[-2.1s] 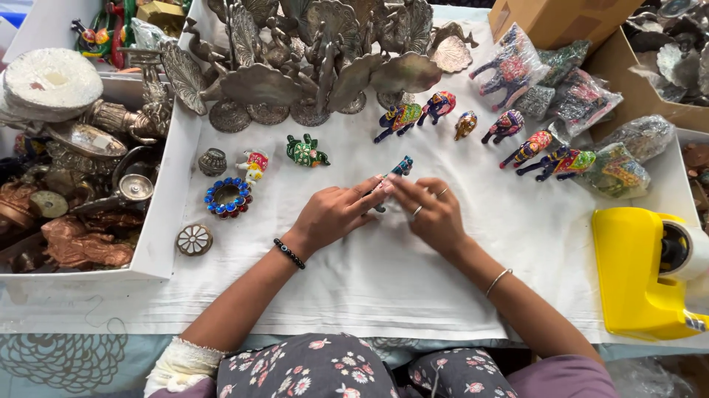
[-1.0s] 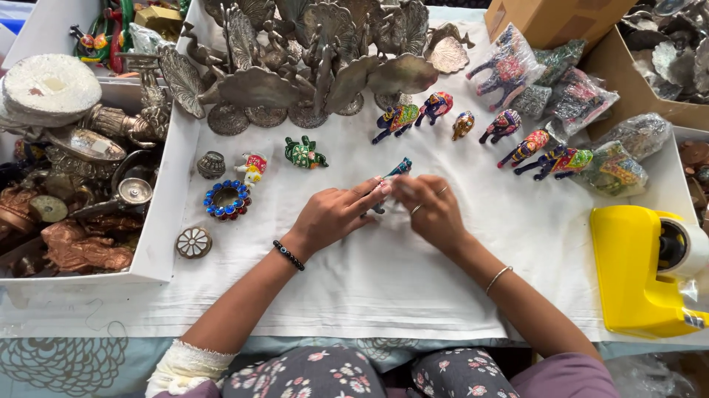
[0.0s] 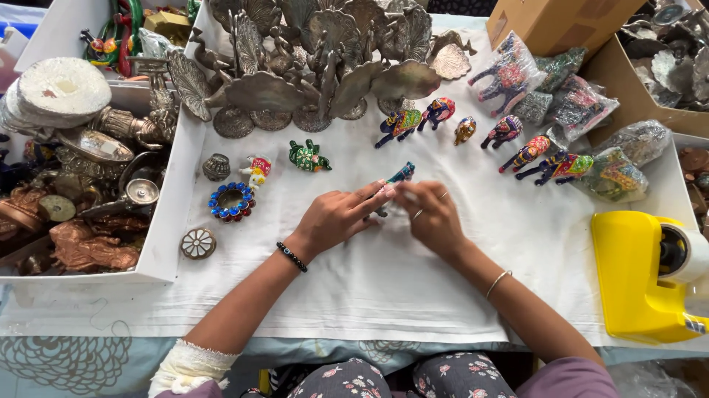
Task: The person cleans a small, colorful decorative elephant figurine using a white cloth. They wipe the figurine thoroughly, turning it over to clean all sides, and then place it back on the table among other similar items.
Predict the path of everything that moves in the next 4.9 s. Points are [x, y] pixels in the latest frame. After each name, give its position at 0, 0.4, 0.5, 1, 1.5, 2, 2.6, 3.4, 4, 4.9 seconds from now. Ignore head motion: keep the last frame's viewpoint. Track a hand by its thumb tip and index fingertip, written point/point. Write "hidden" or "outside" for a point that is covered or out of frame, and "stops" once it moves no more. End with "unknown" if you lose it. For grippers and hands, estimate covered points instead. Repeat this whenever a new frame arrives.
small white cloth: [392, 192] [380, 213] [396, 192] [390, 197] [377, 217] [373, 221] [380, 217] [393, 198] [393, 199] [380, 210]
right hand: [400, 203]/[392, 195] [398, 211]/[385, 201] [403, 195]/[397, 184] [397, 203]/[390, 195] [401, 214]/[384, 203] [394, 224]/[375, 212] [395, 215]/[380, 207] [408, 204]/[392, 197] [401, 205]/[389, 198] [398, 216]/[383, 206]

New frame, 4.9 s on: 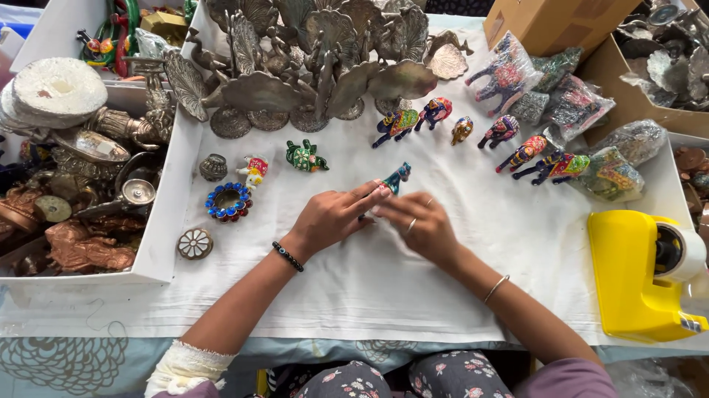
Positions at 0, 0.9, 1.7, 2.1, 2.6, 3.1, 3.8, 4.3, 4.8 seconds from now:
small white cloth: [377, 210] [393, 189] [376, 215] [395, 197] [393, 183] [383, 186] [383, 176] [375, 189] [385, 185]
right hand: [395, 215]/[379, 205] [415, 208]/[391, 190] [402, 217]/[380, 203] [407, 200]/[397, 190] [404, 199]/[395, 188] [391, 213]/[386, 192] [389, 210]/[389, 180] [382, 226]/[381, 190] [379, 237]/[381, 198]

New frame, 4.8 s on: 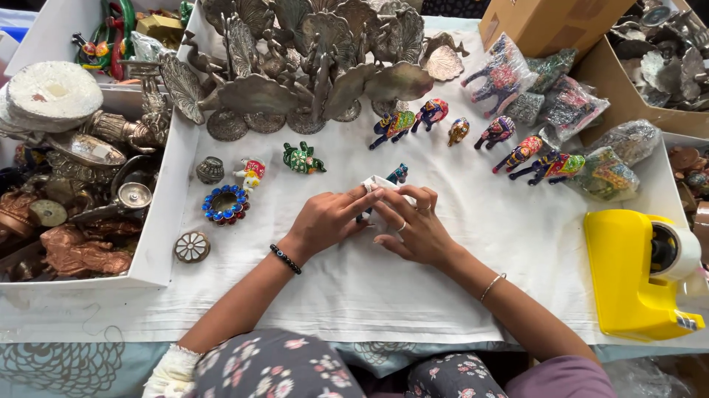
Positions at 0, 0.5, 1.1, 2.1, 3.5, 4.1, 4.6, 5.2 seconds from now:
small white cloth: [381, 186] [385, 182] [385, 185] [362, 218] [370, 184] [362, 186] [368, 184] [369, 180]
left hand: [367, 226]/[382, 189] [369, 225]/[379, 186] [369, 226]/[383, 188] [351, 214]/[379, 186] [365, 225]/[376, 181] [361, 225]/[374, 180] [364, 223]/[376, 182] [369, 224]/[379, 183]
right hand: [376, 238]/[377, 199] [383, 226]/[377, 198] [391, 217]/[384, 196] [379, 241]/[364, 219] [380, 237]/[371, 201] [374, 245]/[360, 220] [373, 247]/[362, 218] [379, 237]/[367, 211]

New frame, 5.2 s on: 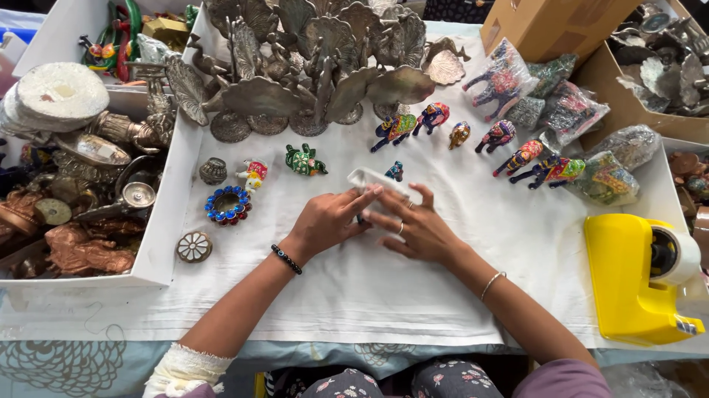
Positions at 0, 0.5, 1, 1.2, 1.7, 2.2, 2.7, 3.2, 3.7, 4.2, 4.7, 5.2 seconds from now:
small white cloth: [371, 182] [389, 172] [396, 170] [398, 171] [388, 185] [400, 200] [392, 201] [381, 203] [378, 214] [371, 216] [378, 207] [368, 220]
left hand: [370, 226]/[381, 185] [372, 229]/[381, 185] [371, 227]/[381, 188] [372, 227]/[384, 192] [371, 230]/[368, 173] [371, 229]/[375, 175] [370, 229]/[378, 180] [372, 233]/[378, 179] [371, 238]/[374, 181] [371, 233]/[378, 186] [370, 235]/[379, 188] [369, 233]/[384, 192]
right hand: [380, 239]/[369, 213] [382, 230]/[373, 200] [380, 227]/[374, 198] [379, 228]/[375, 196] [396, 206]/[392, 191] [393, 210]/[393, 192] [395, 208]/[392, 197] [396, 209]/[392, 196] [386, 225]/[380, 215] [380, 226]/[377, 215] [388, 216]/[380, 202] [384, 219]/[375, 208]

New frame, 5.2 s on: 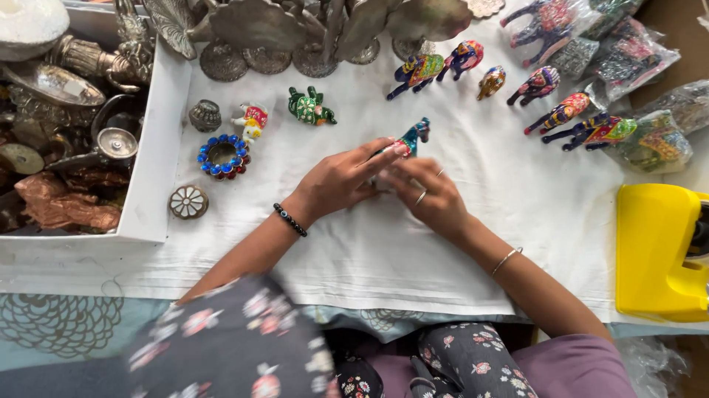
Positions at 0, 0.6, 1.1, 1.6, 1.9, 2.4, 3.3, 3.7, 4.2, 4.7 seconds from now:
small white cloth: [382, 179] [396, 166] [385, 158] [392, 156] [391, 152] [398, 165] [427, 153] [422, 140] [412, 156] [389, 186]
left hand: [382, 193]/[403, 147] [387, 195]/[402, 143] [378, 191]/[409, 151] [377, 188]/[406, 151] [376, 185]/[408, 148] [378, 187]/[405, 145] [380, 190]/[401, 137] [377, 185]/[407, 144] [371, 173]/[399, 153] [371, 178]/[387, 165]
right hand: [400, 179]/[391, 166] [404, 172]/[393, 161] [406, 171]/[397, 161] [408, 173]/[397, 164] [408, 169]/[401, 159] [409, 175]/[399, 162] [429, 154]/[424, 136] [432, 158]/[421, 141] [423, 165]/[412, 148] [409, 192]/[393, 181]

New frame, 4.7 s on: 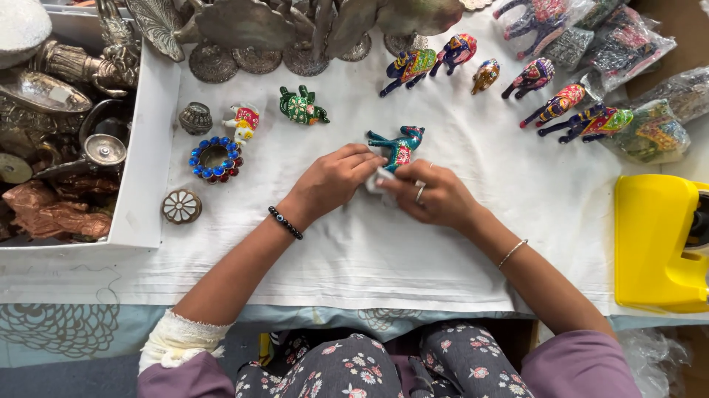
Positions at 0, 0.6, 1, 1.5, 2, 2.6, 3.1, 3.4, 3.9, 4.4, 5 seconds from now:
teal painted horse figurine: [397, 155] [393, 155] [380, 159] stops
small white cloth: [381, 182] [404, 159] [387, 179] [386, 182] [388, 183] [393, 179] [387, 182] stops
green painted elephant figurine: [301, 107] [301, 107] [305, 108] [284, 109] [273, 115] [257, 110] [270, 109] [332, 130] [369, 85] stops
white and red elephant figurine: [244, 123] [244, 123] [244, 123] [241, 114] [237, 110] [223, 98] [219, 101] [219, 101] [219, 101] [219, 101] hidden
left hand: [364, 175]/[379, 162] [378, 178]/[389, 142] [322, 128]/[311, 97] [305, 131]/[320, 106] [342, 146]/[347, 121] [311, 126]/[313, 104] [298, 129]/[293, 101] [342, 138]/[339, 99] [387, 102]/[364, 58] [380, 76]/[370, 81] [233, 110]/[234, 79]
right hand: [402, 188]/[385, 177] [405, 170]/[401, 149] [395, 191]/[386, 170] [391, 196]/[382, 177] [392, 196]/[382, 175] [401, 190]/[390, 173] [396, 195]/[382, 179] stops

